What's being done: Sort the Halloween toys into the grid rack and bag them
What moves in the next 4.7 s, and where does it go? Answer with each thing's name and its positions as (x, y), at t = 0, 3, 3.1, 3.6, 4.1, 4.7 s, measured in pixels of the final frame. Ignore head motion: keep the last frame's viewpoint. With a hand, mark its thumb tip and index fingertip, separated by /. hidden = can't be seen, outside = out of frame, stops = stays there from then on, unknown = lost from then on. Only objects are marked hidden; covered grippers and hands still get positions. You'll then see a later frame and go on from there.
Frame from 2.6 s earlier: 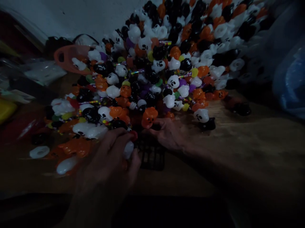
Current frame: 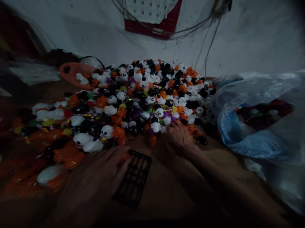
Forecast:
white skull stick toy: hidden (148, 141) (147, 145) (131, 143) (128, 143) (126, 143)
black plastic grid rack: (133, 177) (127, 186) stops
left hand: (124, 159)/(129, 146) (125, 163)/(124, 149) (124, 162)/(125, 149) (121, 161)/(122, 147) (121, 162)/(127, 138) (118, 163)/(122, 141)
right hand: (171, 135)/(167, 131) (147, 159)/(146, 160) (141, 154)/(139, 153) (129, 153)/(128, 151) (126, 155)/(124, 154) (127, 156)/(125, 156)

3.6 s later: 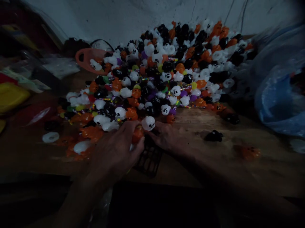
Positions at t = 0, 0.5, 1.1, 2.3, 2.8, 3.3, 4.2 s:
white skull stick toy: (148, 124) (145, 123) (143, 123) (140, 110) stops
left hand: (141, 138)/(140, 126) (141, 139)/(144, 117) (139, 139)/(140, 119) unknown
right hand: (147, 132)/(146, 130) (145, 134)/(143, 133) (146, 134)/(144, 134) (148, 137)/(141, 136) (166, 86)/(163, 89) (153, 75)/(153, 75) (172, 105)/(163, 101)

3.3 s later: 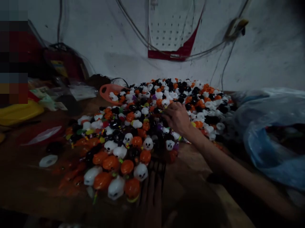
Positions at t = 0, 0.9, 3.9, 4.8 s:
white ghost-face stick toy: (170, 145) (170, 145) outside (168, 168)
left hand: (175, 210)/(166, 182) (172, 178)/(176, 161) outside (160, 204)/(161, 184)
right hand: (165, 117)/(165, 116) (177, 141)/(170, 136) (178, 213)/(168, 216) (176, 189)/(169, 183)

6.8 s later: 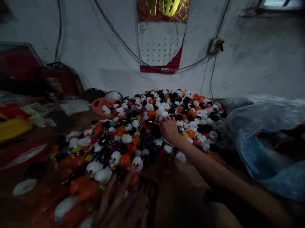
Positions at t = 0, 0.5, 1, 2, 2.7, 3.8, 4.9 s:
black stick toy with yellow collar: hidden (164, 210) (164, 207) (144, 185) hidden hidden hidden
black stick toy with green collar: hidden hidden hidden hidden hidden (168, 152) (179, 191)
right hand: (161, 125)/(160, 124) (185, 217)/(181, 213) (185, 221)/(176, 212) (146, 198)/(144, 198) (155, 187)/(149, 183) (170, 151)/(168, 148) (191, 208)/(189, 213)

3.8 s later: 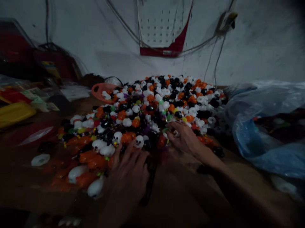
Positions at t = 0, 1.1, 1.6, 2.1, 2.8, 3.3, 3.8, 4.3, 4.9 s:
black stick toy with green collar: (167, 132) (174, 160) (168, 167) (162, 148) (149, 147) hidden hidden hidden (147, 146)
left hand: (144, 163)/(149, 154) (149, 163)/(151, 155) (148, 163)/(152, 154) (146, 163)/(149, 152) (145, 163)/(145, 138) (155, 154)/(159, 149) (157, 148)/(161, 141) (148, 174)/(152, 153) (144, 177)/(151, 157)
right hand: (169, 132)/(167, 130) (184, 177)/(183, 181) (175, 177)/(178, 183) (161, 161)/(158, 162) (150, 156)/(147, 155) (150, 161)/(148, 157) (174, 145)/(169, 143) (181, 142)/(177, 138) (172, 181)/(168, 178)

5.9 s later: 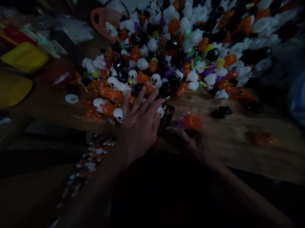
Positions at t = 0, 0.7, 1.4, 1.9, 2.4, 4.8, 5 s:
orange pumpkin stick toy with purple collar: (172, 124) (164, 124) (168, 125) (168, 125) (168, 125) hidden hidden
white stick toy with black collar: (221, 94) (221, 94) (221, 94) (221, 81) (180, 109) hidden hidden
left hand: (160, 115)/(166, 101) (157, 113)/(166, 100) (162, 128)/(166, 118) (168, 124)/(171, 116) (171, 131)/(169, 120) (175, 111)/(183, 102) (177, 115)/(183, 108)

